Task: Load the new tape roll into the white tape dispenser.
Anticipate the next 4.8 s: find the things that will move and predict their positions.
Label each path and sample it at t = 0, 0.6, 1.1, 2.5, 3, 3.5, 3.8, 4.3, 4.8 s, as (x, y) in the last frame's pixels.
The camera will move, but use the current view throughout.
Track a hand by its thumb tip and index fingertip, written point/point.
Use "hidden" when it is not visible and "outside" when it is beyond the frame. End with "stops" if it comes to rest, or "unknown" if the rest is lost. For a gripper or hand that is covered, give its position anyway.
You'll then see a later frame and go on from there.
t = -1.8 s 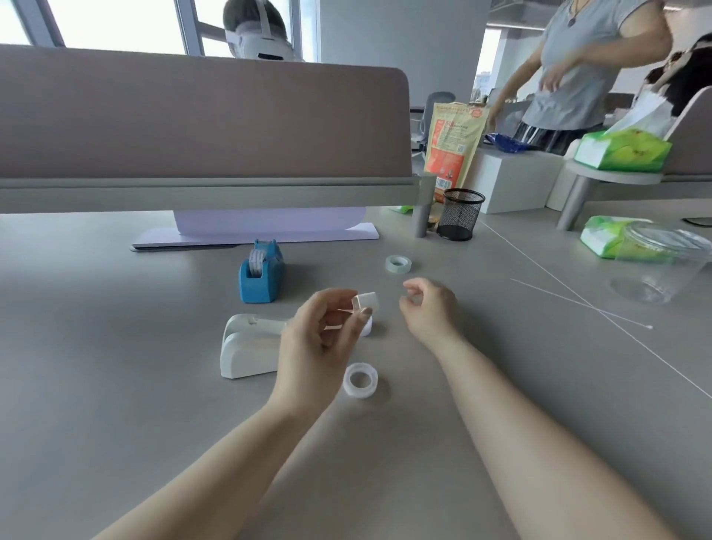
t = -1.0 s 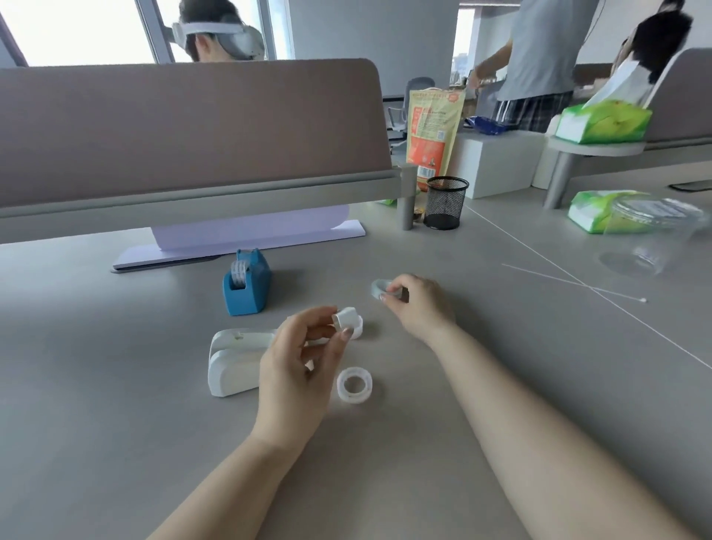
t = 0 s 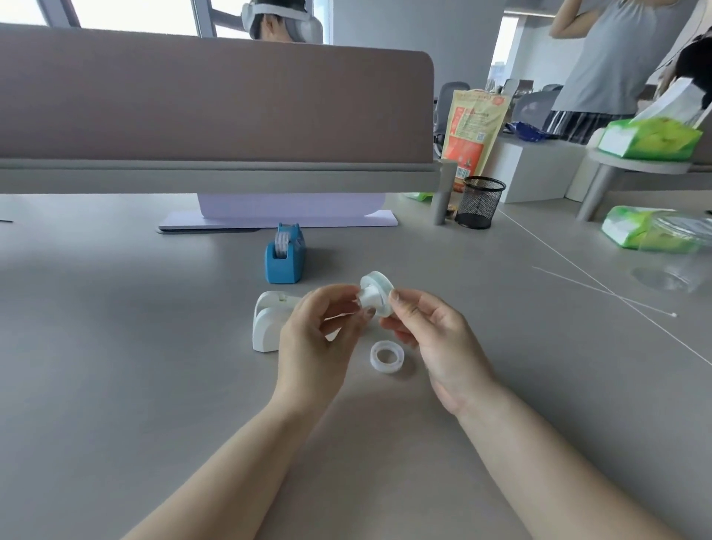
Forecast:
clear tape roll: (378, 292) (381, 292) (380, 290) (369, 306) (370, 312) (372, 312) (365, 314) (362, 294) (357, 292)
small white dispenser spindle: (368, 297) (371, 298) (370, 296) (368, 315) (368, 317) (371, 317) (365, 319) (355, 293) (353, 292)
left hand: (366, 310)/(363, 292) (375, 306)/(369, 296) (371, 299)/(372, 300) (357, 305)/(352, 300) (366, 317)/(357, 301) (365, 316)/(359, 307) (367, 318)/(361, 303) (345, 295)/(364, 290) (344, 291)/(349, 271)
right hand: (391, 294)/(380, 296) (392, 295)/(382, 295) (395, 297)/(379, 294) (373, 323)/(374, 303) (373, 320)/(376, 307) (375, 316)/(379, 306) (378, 314)/(374, 296) (389, 303)/(385, 282) (389, 301)/(387, 280)

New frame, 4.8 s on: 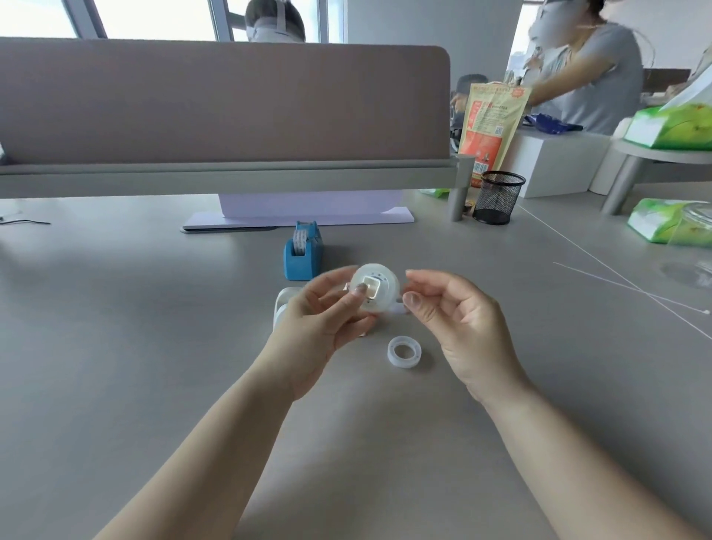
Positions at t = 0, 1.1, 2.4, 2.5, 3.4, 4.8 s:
clear tape roll: (375, 287) (303, 294) stops
small white dispenser spindle: (370, 287) (304, 301) hidden hidden hidden hidden
left hand: (362, 287)/(366, 267) (286, 293)/(290, 285) (304, 304)/(296, 290) (304, 304)/(297, 289) (308, 303)/(306, 284) (307, 304)/(299, 276)
right hand: (407, 296)/(404, 276) (319, 278)/(314, 280) (318, 275)/(312, 279) (317, 274)/(314, 280) (321, 269)/(322, 281) (333, 269)/(344, 288)

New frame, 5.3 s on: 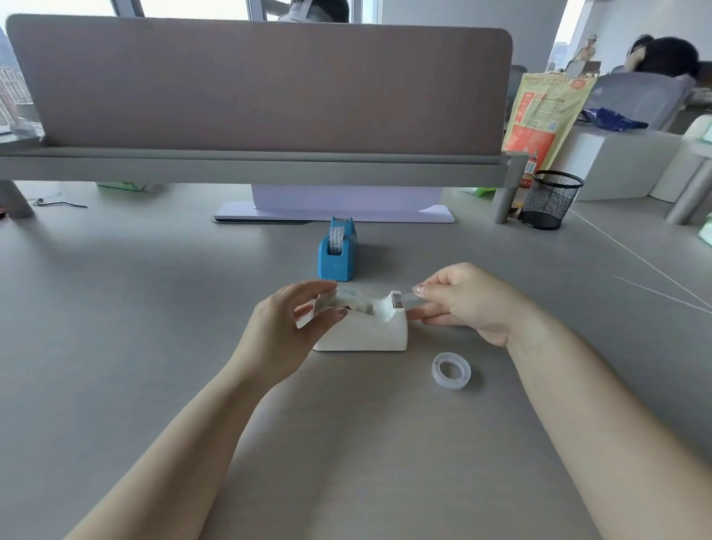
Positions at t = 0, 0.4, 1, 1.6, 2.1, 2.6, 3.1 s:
clear tape roll: (346, 301) (343, 301) (345, 300) (344, 301) (344, 299) (277, 289) (272, 284)
white tape dispenser: (362, 327) (362, 327) (362, 327) (362, 327) (362, 326) (296, 299) (276, 292)
left hand: (343, 310)/(339, 284) (342, 309)/(339, 283) (342, 309)/(339, 283) (342, 309)/(340, 284) (349, 321)/(336, 286) (299, 320)/(264, 295) (288, 325)/(264, 299)
right hand: (413, 288)/(414, 296) (419, 291)/(418, 302) (421, 293)/(423, 304) (415, 306)/(422, 324) (414, 307)/(414, 306) (373, 310)/(368, 306) (319, 315)/(310, 287)

